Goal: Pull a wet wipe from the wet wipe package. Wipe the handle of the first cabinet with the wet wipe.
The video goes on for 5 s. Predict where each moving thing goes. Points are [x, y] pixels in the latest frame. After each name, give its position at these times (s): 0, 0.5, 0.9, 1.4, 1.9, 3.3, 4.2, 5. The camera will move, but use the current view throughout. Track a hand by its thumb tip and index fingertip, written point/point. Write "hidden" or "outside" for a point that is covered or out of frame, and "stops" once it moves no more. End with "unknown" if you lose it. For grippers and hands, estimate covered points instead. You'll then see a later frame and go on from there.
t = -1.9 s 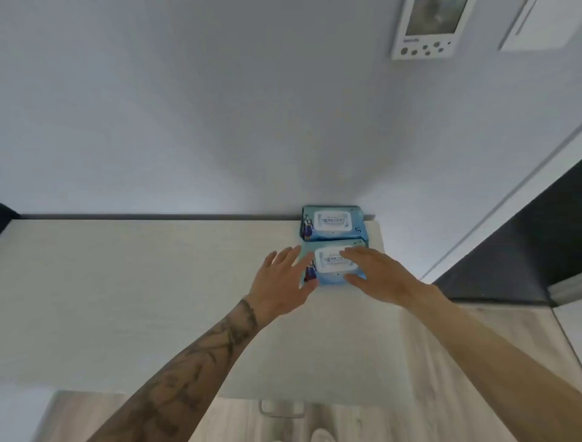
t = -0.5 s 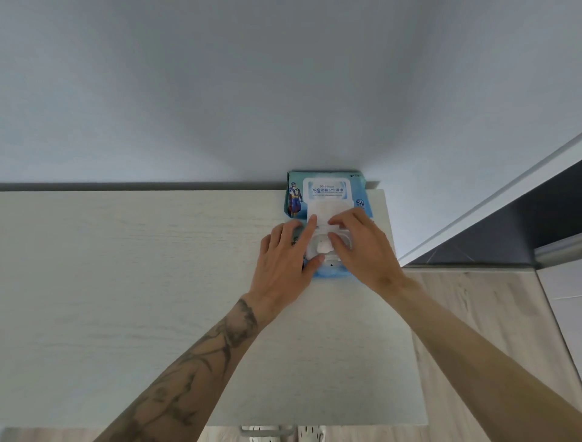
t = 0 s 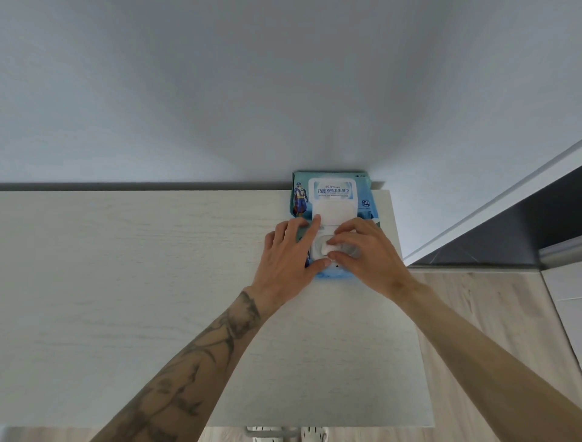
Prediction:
white wet wipe: [328, 247] [337, 239] [359, 220] [364, 234] [347, 270] outside outside outside
left hand: [328, 256]/[312, 213] [328, 258]/[312, 215] [330, 255]/[306, 205] [330, 254]/[326, 235] [305, 286]/[303, 262] [206, 406]/[199, 386] stops
right hand: [331, 255]/[331, 241] [339, 226]/[341, 226] [373, 194]/[374, 193] [380, 208]/[380, 204] [360, 242]/[363, 240] outside [289, 434]/[288, 434] [284, 433]/[283, 434]

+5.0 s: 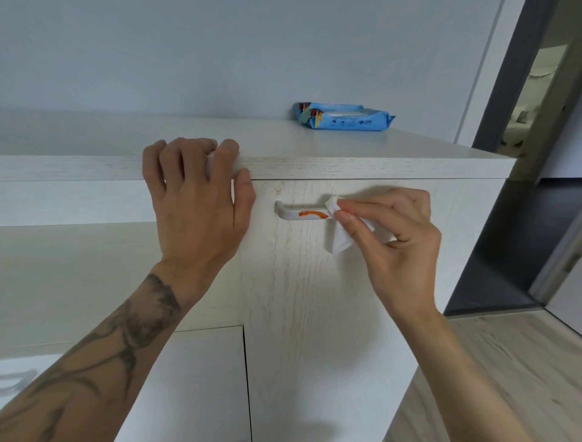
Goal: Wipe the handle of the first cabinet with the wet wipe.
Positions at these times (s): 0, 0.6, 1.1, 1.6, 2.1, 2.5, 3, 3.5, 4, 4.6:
white wet wipe: [344, 228] [323, 238] [305, 233] [317, 238] [292, 240] [293, 224] [339, 224] [291, 238] [290, 225] [289, 225]
right hand: [341, 216]/[341, 203] [322, 207]/[326, 201] [310, 216]/[311, 203] [319, 214]/[321, 204] [293, 213]/[296, 209] [299, 211]/[304, 208] [366, 206]/[366, 202] [295, 213]/[294, 206] [277, 203]/[280, 207] [273, 203]/[281, 207]

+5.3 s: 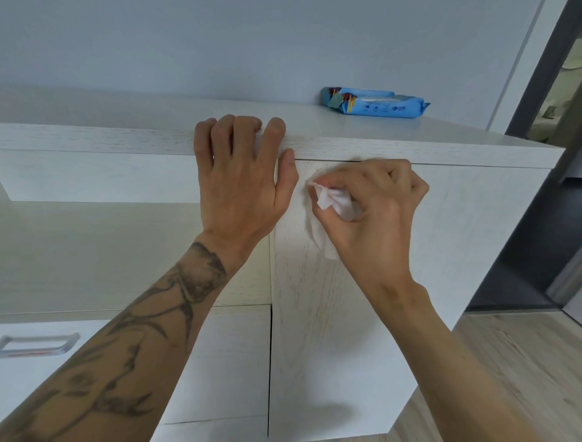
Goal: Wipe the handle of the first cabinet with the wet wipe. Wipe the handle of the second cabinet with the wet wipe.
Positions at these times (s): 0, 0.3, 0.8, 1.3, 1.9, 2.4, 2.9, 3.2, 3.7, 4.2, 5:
white wet wipe: [331, 208] [341, 214] [342, 223] [372, 214] [378, 208] [391, 205] [385, 212] [345, 214] [311, 209] [393, 208] [185, 301]
left hand: [276, 145]/[262, 131] [277, 146]/[261, 132] [275, 148]/[262, 132] [275, 146]/[260, 130] [273, 144]/[256, 128] [273, 144]/[257, 129] [274, 145]/[258, 129] [274, 146]/[258, 130] [276, 148]/[262, 132] [275, 144]/[259, 130] [87, 278]/[85, 233]
right hand: [320, 189]/[321, 185] [358, 197]/[359, 190] [373, 192]/[361, 187] [395, 195]/[396, 188] [399, 200]/[403, 187] [411, 199]/[411, 187] [408, 210]/[409, 199] [366, 197]/[365, 188] [320, 187]/[319, 185] [426, 204]/[424, 200] [214, 289]/[216, 288]

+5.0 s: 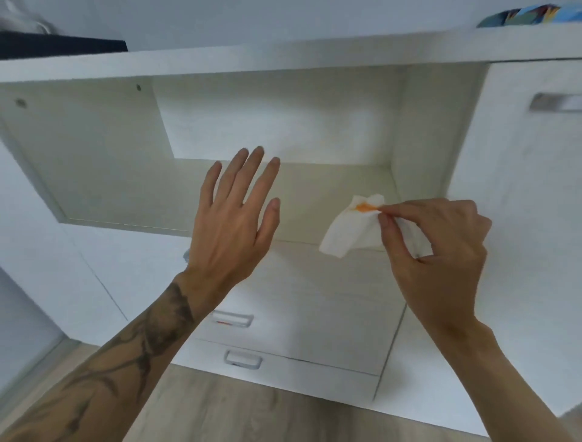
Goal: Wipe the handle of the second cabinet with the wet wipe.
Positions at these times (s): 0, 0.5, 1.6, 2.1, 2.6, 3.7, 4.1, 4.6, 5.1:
white wet wipe: [355, 225] [223, 272] [210, 274] [211, 275] [210, 275] [187, 272] [188, 273] [213, 276] [197, 272]
left hand: [271, 194]/[268, 156] [158, 236]/[164, 211] [164, 236]/[165, 214] stops
right hand: [388, 215]/[388, 215] [242, 263]/[242, 262] [217, 267]/[219, 261] [220, 268]/[220, 260] [216, 266]/[218, 261] [185, 258]/[192, 258] [186, 258]/[192, 260] [213, 262]/[218, 261] [199, 262]/[202, 259]

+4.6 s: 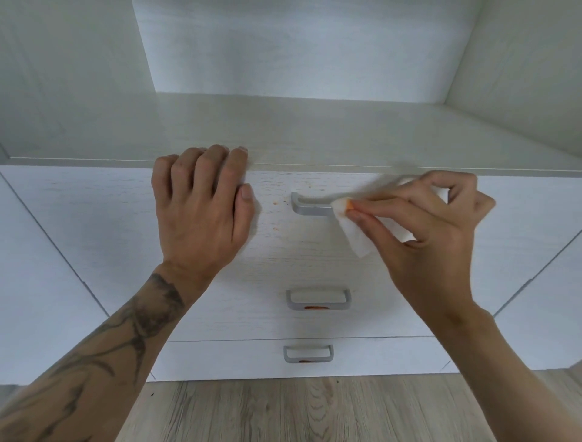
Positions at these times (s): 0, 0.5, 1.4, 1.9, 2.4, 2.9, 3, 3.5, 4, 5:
white wet wipe: [356, 228] [331, 223] [309, 215] [308, 213] [405, 195] [373, 204] [372, 206] [369, 204] [370, 206] [283, 192]
right hand: [358, 204]/[359, 204] [336, 206]/[338, 201] [300, 190]/[301, 207] [301, 202]/[303, 201] [429, 195]/[424, 194] [390, 215]/[386, 200] [390, 213]/[385, 197] [390, 218]/[388, 202] [389, 222]/[390, 204] [293, 207]/[291, 202]

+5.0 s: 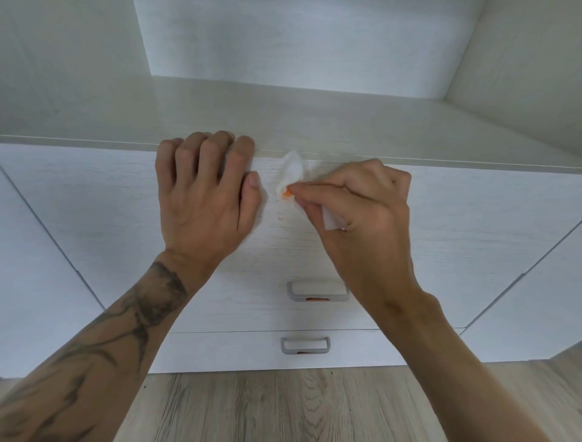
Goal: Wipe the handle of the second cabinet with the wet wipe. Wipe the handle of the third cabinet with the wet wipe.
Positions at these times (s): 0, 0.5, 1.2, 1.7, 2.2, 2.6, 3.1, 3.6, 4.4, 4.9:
white wet wipe: [293, 180] [389, 213] [329, 283] [329, 284] [303, 285] [314, 285] [299, 287] [303, 289] [326, 284] [310, 286]
left hand: [240, 166]/[230, 140] [242, 176]/[230, 128] [251, 275]/[238, 246] stops
right hand: [302, 196]/[300, 190] [402, 238]/[398, 234] [339, 307]/[341, 300] [341, 299]/[343, 298] [311, 297]/[314, 295] [322, 295]/[326, 298] [299, 295]/[302, 289] [307, 297]/[308, 289] [333, 298]/[332, 290] [302, 297]/[306, 288]

